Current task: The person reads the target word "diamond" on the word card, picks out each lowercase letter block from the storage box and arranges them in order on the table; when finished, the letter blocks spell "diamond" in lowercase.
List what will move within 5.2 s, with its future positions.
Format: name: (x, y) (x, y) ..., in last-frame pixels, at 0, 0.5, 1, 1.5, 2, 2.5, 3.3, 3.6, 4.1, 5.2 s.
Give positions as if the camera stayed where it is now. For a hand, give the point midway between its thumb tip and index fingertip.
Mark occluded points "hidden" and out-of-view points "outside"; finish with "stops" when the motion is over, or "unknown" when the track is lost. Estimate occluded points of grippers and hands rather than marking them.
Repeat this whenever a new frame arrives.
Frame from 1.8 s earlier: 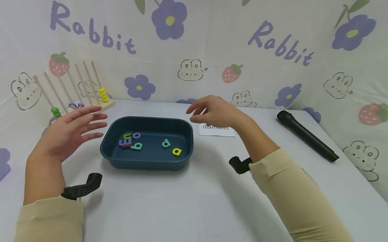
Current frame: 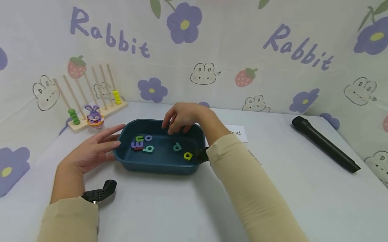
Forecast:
teal letter d block: (177, 147) (177, 147) (177, 147) (177, 147) (177, 147) (175, 151) (168, 151) (167, 150) (167, 148) (167, 132)
right hand: (172, 130) (175, 138) (183, 146) (183, 147) (182, 147) (180, 147) (172, 149) (174, 149) (174, 148) (173, 133)

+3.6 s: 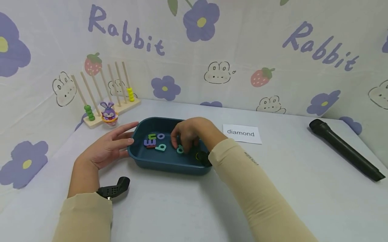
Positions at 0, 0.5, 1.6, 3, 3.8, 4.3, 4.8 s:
teal letter d block: (180, 149) (179, 148) (181, 131) (218, 131) (231, 145) (232, 152) (231, 155)
right hand: (186, 149) (187, 148) (186, 132) (220, 133) (232, 146) (235, 152) (233, 154)

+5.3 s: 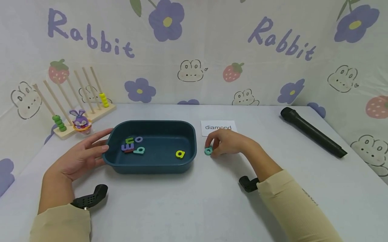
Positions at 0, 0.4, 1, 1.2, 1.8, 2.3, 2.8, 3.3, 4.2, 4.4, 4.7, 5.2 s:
right hand: (211, 150) (210, 149) (209, 140) (206, 136) (184, 126) (167, 126) (158, 127) (149, 128) (138, 137) (138, 138) (136, 139) (136, 145)

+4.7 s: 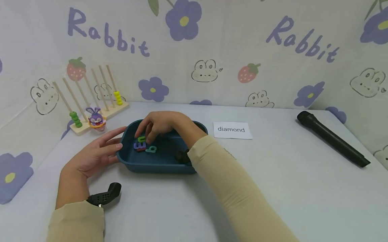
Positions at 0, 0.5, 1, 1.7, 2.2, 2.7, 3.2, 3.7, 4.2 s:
dark red letter i block: (141, 150) (141, 150) (144, 149) hidden hidden hidden hidden hidden (174, 129)
right hand: (149, 138) (149, 145) (154, 146) (159, 146) (159, 146) (156, 143) (161, 138) (168, 133) (180, 129)

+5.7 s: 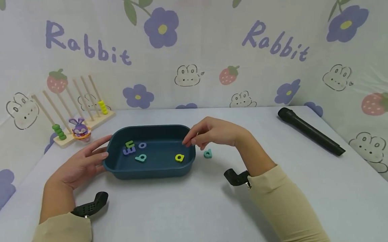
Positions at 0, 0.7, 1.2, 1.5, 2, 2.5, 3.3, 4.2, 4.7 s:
dark red letter i block: (185, 144) (201, 146) (210, 148) (212, 147) (214, 146) (217, 149) (215, 151) stops
right hand: (193, 141) (205, 141) (209, 142) (211, 145) (214, 147) (217, 148) stops

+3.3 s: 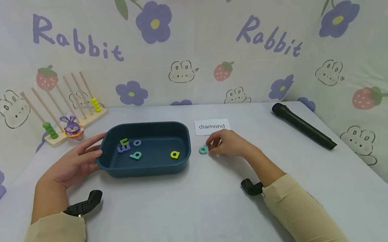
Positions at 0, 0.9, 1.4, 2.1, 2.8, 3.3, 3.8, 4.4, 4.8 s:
right hand: (210, 148) (211, 148) (211, 147) (208, 140) (195, 131) (181, 131) (172, 136) (169, 143) (170, 147)

